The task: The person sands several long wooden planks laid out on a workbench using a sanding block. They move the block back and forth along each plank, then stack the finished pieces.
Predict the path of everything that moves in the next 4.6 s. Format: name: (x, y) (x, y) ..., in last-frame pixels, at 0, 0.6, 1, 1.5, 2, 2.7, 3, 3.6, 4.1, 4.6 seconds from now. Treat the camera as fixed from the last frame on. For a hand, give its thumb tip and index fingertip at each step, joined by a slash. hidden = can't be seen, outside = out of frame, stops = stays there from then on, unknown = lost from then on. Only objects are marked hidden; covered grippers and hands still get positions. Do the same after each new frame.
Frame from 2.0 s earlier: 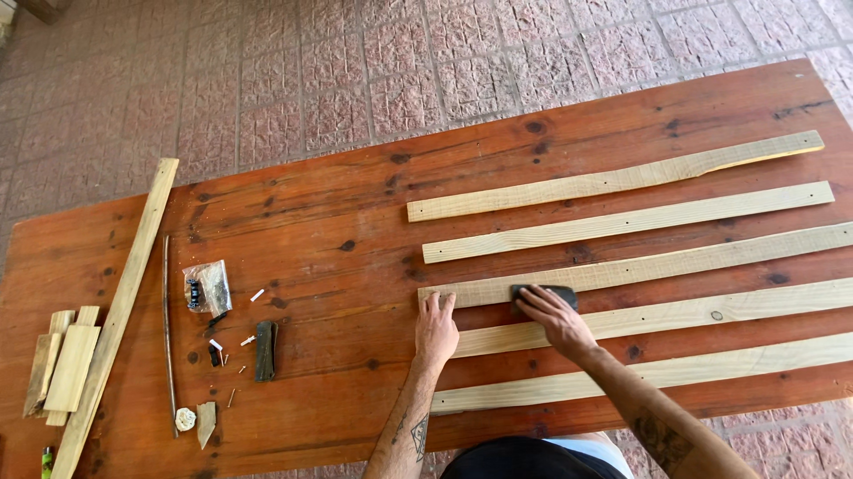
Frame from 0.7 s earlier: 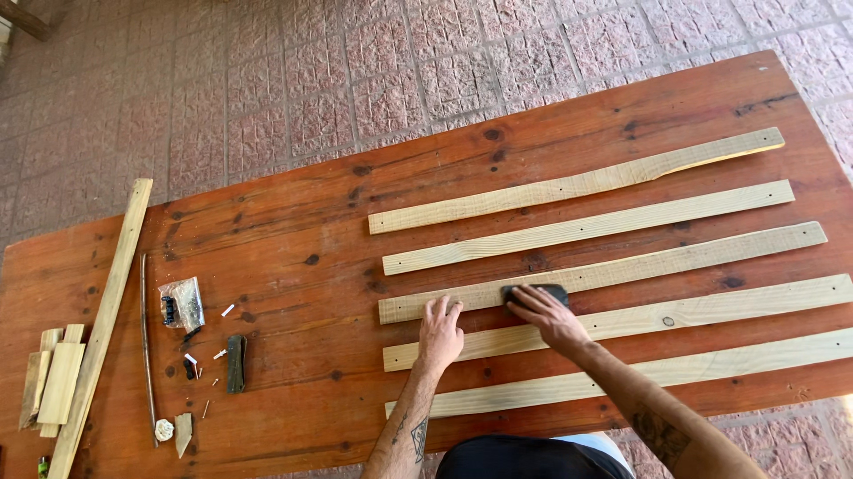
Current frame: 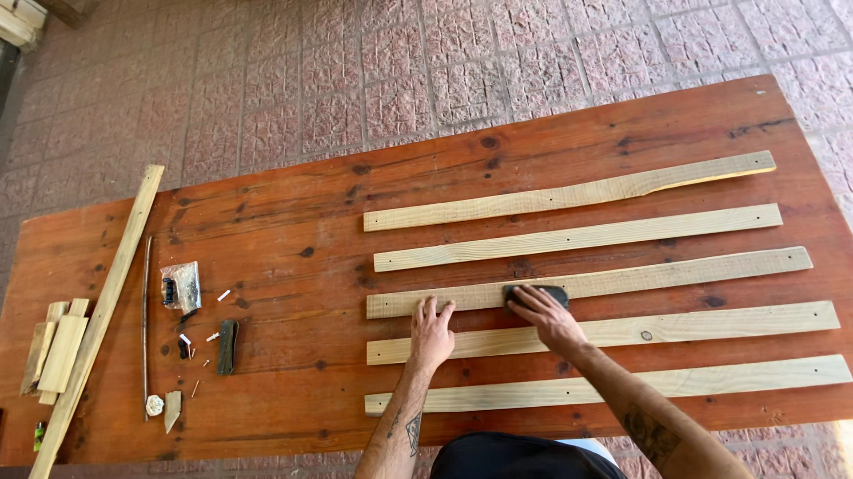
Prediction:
dark sanding block: (536, 297) (546, 306) (567, 284) (561, 293) (539, 301) (571, 297) (551, 288) (579, 285) (607, 278) (631, 279)
left hand: (446, 332)/(452, 304) (456, 329)/(459, 300) (462, 326)/(461, 299) (469, 321)/(470, 297) (482, 322)/(483, 297) (485, 325)/(493, 298) (492, 323)/(497, 299) (531, 317)/(535, 292) (542, 316)/(545, 295) (551, 316)/(555, 293)
right hand: (535, 315)/(505, 305) (546, 322)/(516, 311) (564, 302)/(537, 287) (559, 310)/(529, 298) (541, 320)/(510, 307) (573, 314)/(541, 301) (551, 306)/(526, 295) (579, 304)/(552, 293) (599, 298)/(575, 284) (631, 299)/(599, 286)

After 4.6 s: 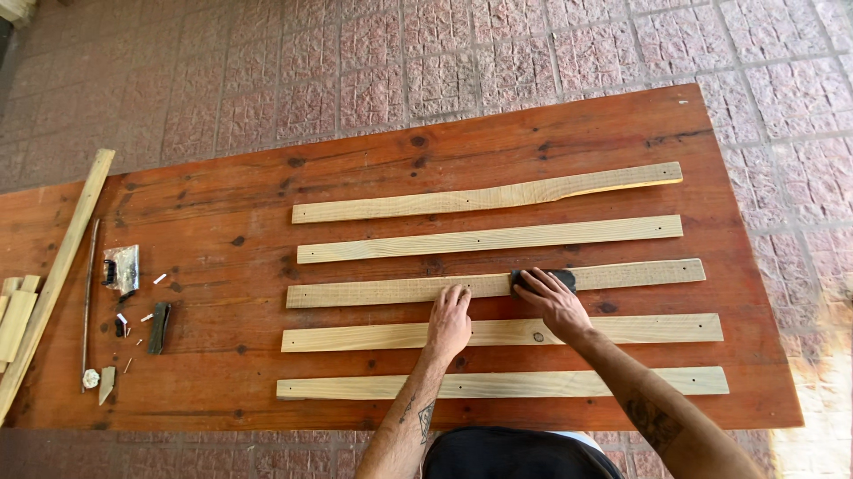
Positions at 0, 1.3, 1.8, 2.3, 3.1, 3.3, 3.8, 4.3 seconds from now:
dark sanding block: (542, 282) (570, 276) (593, 282) (601, 286) (594, 278) (602, 291) (611, 286) (627, 281)
left hand: (463, 315)/(469, 293) (487, 312)/(493, 289) (496, 315)/(501, 289) (502, 313)/(507, 288) (515, 311)/(516, 288) (517, 312)/(523, 288) stops
right hand: (542, 302)/(512, 288) (562, 295)/(538, 278) (584, 300)/(559, 279) (595, 306)/(566, 287) (586, 294)/(563, 276) (601, 308)/(571, 293) (606, 307)/(580, 286) (623, 297)/(596, 277)

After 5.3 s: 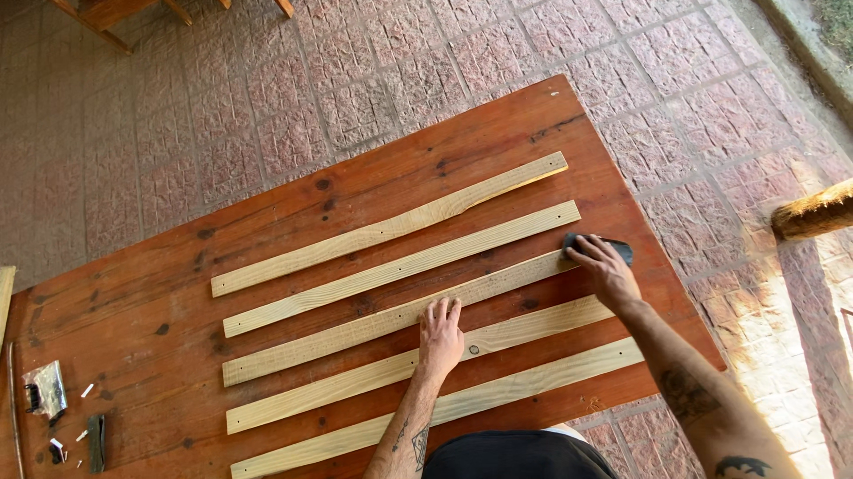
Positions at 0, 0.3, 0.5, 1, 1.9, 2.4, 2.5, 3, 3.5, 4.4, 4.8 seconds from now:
dark sanding block: (597, 250) (591, 268) (620, 252) (616, 261) (542, 333) (390, 372) (359, 384) (275, 403) (268, 405) (300, 399) (289, 410)
left hand: (455, 331)/(457, 302) (454, 330)/(459, 303) (453, 330)/(458, 302) (453, 330)/(458, 303) (442, 357)/(442, 332) (318, 418)/(311, 397) (293, 426)/(286, 406) (242, 435)/(235, 406) (243, 432)/(236, 402) (255, 435)/(255, 410) (254, 438)/(254, 411)
right hand: (585, 272)/(563, 249) (593, 288)/(561, 271) (610, 272)/(583, 250) (614, 279)/(581, 261) (548, 346)/(513, 333) (403, 382)/(364, 386) (372, 394)/(334, 399) (278, 420)/(254, 423) (275, 424)/(251, 426) (308, 417)/(277, 417) (301, 429)/(267, 429)

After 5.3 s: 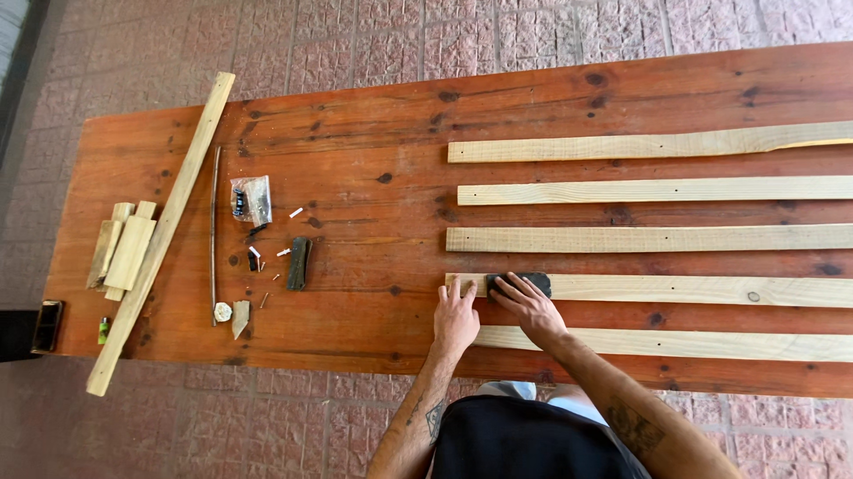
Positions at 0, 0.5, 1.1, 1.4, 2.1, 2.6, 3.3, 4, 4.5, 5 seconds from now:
dark sanding block: (518, 286) (549, 283) (571, 285) (567, 303) (607, 304) (602, 303) (638, 304) (670, 303) (658, 306) (676, 294)
left hand: (469, 313)/(473, 285) (470, 314)/(475, 284) (475, 313)/(476, 283) (480, 314)/(474, 283) (525, 321)/(536, 294) (530, 320)/(538, 294) (542, 318)/(543, 291) (567, 320)/(573, 293) (573, 319)/(575, 292) (625, 324)/(631, 298)
right hand: (522, 310)/(491, 295) (546, 304)/(518, 286) (568, 309)/(540, 285) (570, 324)/(537, 307) (607, 325)/(573, 303) (604, 325)/(571, 306) (642, 325)/(605, 309) (668, 322)/(632, 305) (665, 329)/(628, 314) (675, 314)/(644, 300)

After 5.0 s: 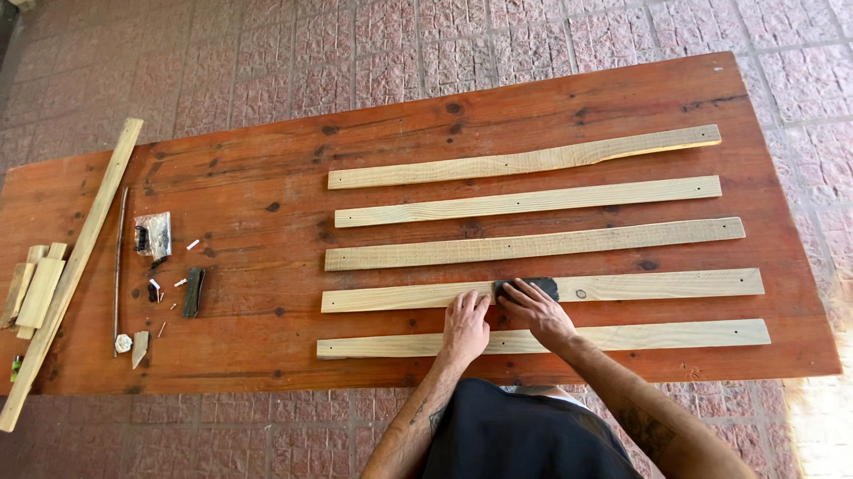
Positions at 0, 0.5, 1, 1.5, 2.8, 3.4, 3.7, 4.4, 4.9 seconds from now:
dark sanding block: (525, 291) (564, 286) (588, 293) (559, 308) (627, 289) (650, 291) (623, 287) (635, 289) (679, 278)
left hand: (482, 323)/(488, 298) (482, 323)/(489, 299) (484, 324)/(490, 299) (483, 325)/(494, 297) (547, 313)/(553, 288) (556, 317)/(567, 292) (562, 315)/(572, 294) (577, 314)/(586, 292) (576, 317)/(590, 292)
right hand: (526, 310)/(498, 300) (562, 305)/(533, 291) (587, 314)/(553, 295) (566, 329)/(529, 309) (628, 311)/(595, 300) (649, 315)/(614, 297) (623, 307)/(593, 289) (637, 310)/(606, 290) (672, 298)/(643, 272)

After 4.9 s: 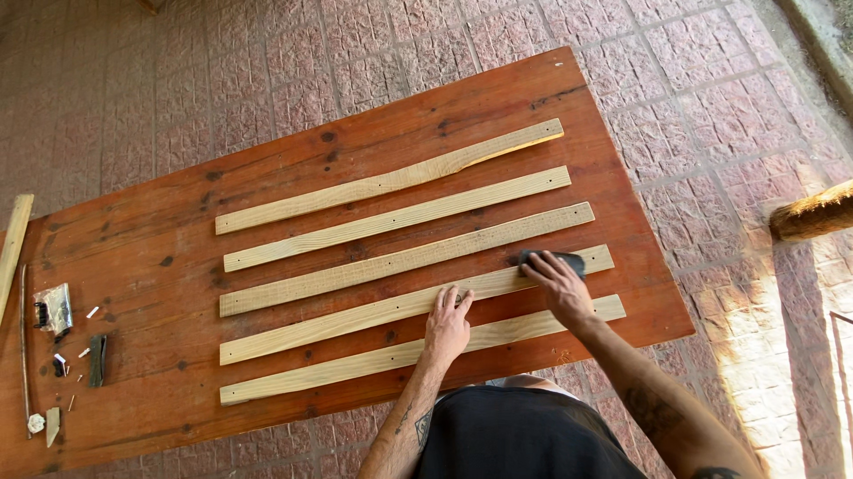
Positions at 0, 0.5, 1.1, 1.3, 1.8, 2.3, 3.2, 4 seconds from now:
dark sanding block: (552, 266) (587, 267) (594, 274) (600, 260) (620, 268) (609, 276) (614, 257) (473, 332)
left hand: (461, 320)/(471, 294) (461, 322)/(471, 294) (460, 321)/(471, 293) (460, 323)/(472, 294) (460, 323)/(472, 294) (459, 324)/(472, 295) (459, 324)/(471, 295) (407, 354)/(405, 333)
right hand: (549, 286)/(520, 266) (580, 288)/(552, 268) (588, 294)/(560, 274) (589, 280)/(567, 254) (615, 287)/(585, 264) (608, 293)/(578, 273) (619, 280)/(606, 249) (490, 349)/(465, 339)

